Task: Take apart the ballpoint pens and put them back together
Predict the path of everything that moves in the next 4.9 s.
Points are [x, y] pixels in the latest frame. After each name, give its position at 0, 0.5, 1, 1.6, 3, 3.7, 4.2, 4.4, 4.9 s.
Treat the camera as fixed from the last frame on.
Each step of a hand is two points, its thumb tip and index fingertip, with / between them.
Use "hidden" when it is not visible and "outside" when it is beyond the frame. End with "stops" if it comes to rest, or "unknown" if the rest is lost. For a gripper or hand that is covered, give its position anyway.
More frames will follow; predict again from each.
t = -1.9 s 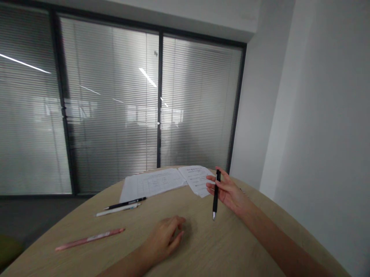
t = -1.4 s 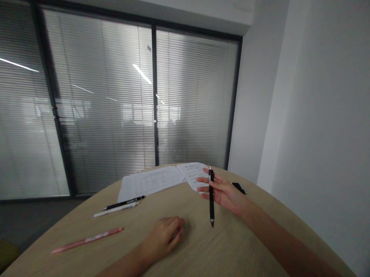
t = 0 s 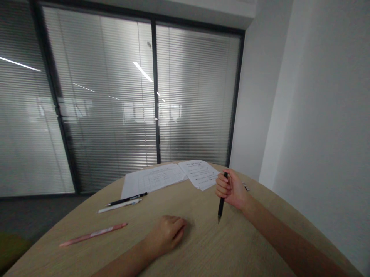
black ballpoint pen: [222, 199] [234, 186] [230, 192] [228, 193] [235, 192] stops
right hand: [221, 171]/[228, 182] [223, 176]/[222, 178] [233, 194]/[227, 193] [230, 193]/[225, 193] [251, 176]/[246, 175] [255, 176]/[248, 175] stops

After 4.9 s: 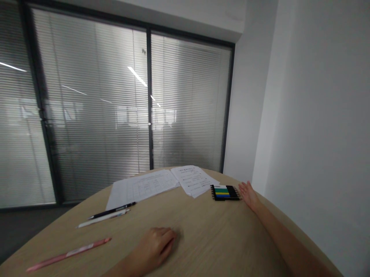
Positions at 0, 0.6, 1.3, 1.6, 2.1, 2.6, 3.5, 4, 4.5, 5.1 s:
left hand: [172, 239]/[173, 245] [172, 241]/[172, 248] [171, 241]/[172, 248] [171, 242]/[172, 250] [172, 242]/[172, 249] [173, 240]/[173, 248] [171, 248]/[172, 251] [150, 221]/[150, 223] [118, 208]/[122, 208] [113, 213]/[118, 216]
right hand: [247, 182]/[240, 181] [239, 178]/[234, 178] [238, 177]/[231, 177] [238, 177]/[232, 178] [238, 177]/[231, 177] [235, 176]/[228, 178] [192, 244]/[187, 224] [195, 238]/[190, 227] [197, 235]/[190, 227] [198, 235]/[190, 227]

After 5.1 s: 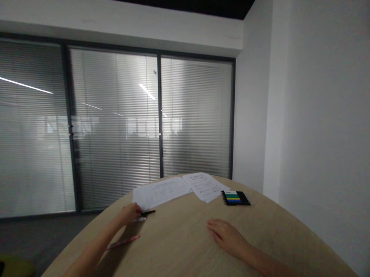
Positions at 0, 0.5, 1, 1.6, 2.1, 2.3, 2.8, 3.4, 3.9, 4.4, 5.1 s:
black ballpoint pen with white label: [142, 213] [149, 191] [189, 216] [197, 224] [200, 223] [201, 225] [201, 226] [205, 228] [203, 224] stops
left hand: [138, 214]/[142, 217] [151, 192]/[150, 192] [189, 213]/[187, 215] [197, 224]/[193, 226] [192, 230]/[188, 229] [194, 230]/[190, 235] [192, 235]/[189, 238] [200, 233]/[194, 250] [193, 220]/[195, 235] [193, 222]/[190, 230] [197, 227]/[193, 227]
right hand: [214, 234]/[206, 227] [214, 234]/[206, 227] [214, 221]/[209, 225] [213, 227]/[214, 234] [218, 215]/[220, 229] stops

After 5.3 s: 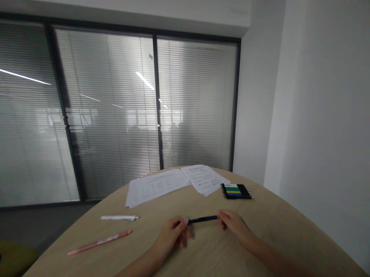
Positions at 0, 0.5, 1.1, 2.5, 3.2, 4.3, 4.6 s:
black ballpoint pen with white label: [198, 220] [197, 220] [198, 221] [190, 210] [195, 222] [193, 219] [189, 216]
left hand: [189, 218]/[187, 229] [185, 212]/[186, 237] [187, 213]/[187, 233] [179, 208]/[180, 223] [186, 217]/[185, 229] [184, 214]/[183, 226] [180, 210]/[180, 222]
right hand: [216, 210]/[221, 225] [215, 211]/[220, 222] [217, 209]/[221, 226] [217, 214]/[219, 215] [220, 212]/[219, 212] [217, 222]/[212, 222] [219, 216]/[215, 217]

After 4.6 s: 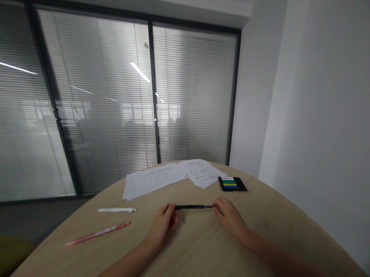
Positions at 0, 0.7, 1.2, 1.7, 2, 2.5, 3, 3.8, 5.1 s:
black ballpoint pen with white label: [187, 207] [175, 196] [185, 206] [186, 214] [187, 215] [192, 216] stops
thin ink refill: [209, 207] [211, 196] [211, 195] [208, 198] [206, 201] [196, 215] [194, 215] [188, 206] [196, 212]
small silver pen tip cone: hidden [221, 213] [221, 213] [221, 213] [221, 213] hidden hidden hidden [212, 209]
left hand: [177, 202]/[178, 213] [165, 197]/[168, 206] [176, 206]/[177, 209] [174, 213]/[177, 212] [179, 209]/[180, 211] [188, 214]/[194, 222] [189, 212]/[188, 216] [184, 209]/[183, 209] [189, 213]/[188, 217]
right hand: [215, 207]/[211, 209] [222, 199]/[218, 198] [223, 199]/[219, 198] [221, 200]/[219, 201] [218, 202]/[217, 204] [213, 222]/[210, 222] [214, 218]/[209, 219] [218, 210]/[212, 213] [215, 209]/[214, 203]

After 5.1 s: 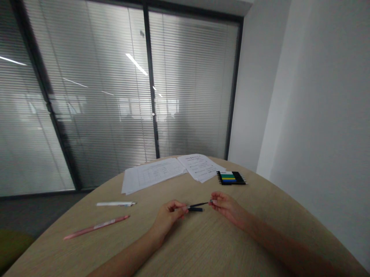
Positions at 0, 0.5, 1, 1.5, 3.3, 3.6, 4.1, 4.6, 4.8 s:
thin ink refill: [195, 205] [195, 206] [195, 206] [195, 205] [196, 212] [196, 215] stops
small silver pen tip cone: [211, 202] [211, 203] [210, 204] [210, 202] [208, 209] [208, 211] [208, 211] [209, 215] [209, 216]
left hand: [188, 207]/[187, 211] [189, 207]/[188, 211] [188, 208]/[187, 211] [188, 208]/[186, 211] [189, 215]/[194, 216] [189, 216]/[194, 218] [188, 216]/[193, 218] stops
right hand: [213, 202]/[212, 196] [212, 205]/[212, 199] [212, 205]/[212, 201] [212, 204]/[212, 200] [206, 214]/[208, 210] [207, 216]/[208, 214] [206, 217]/[208, 214] [206, 219]/[208, 217] [207, 220]/[208, 220]

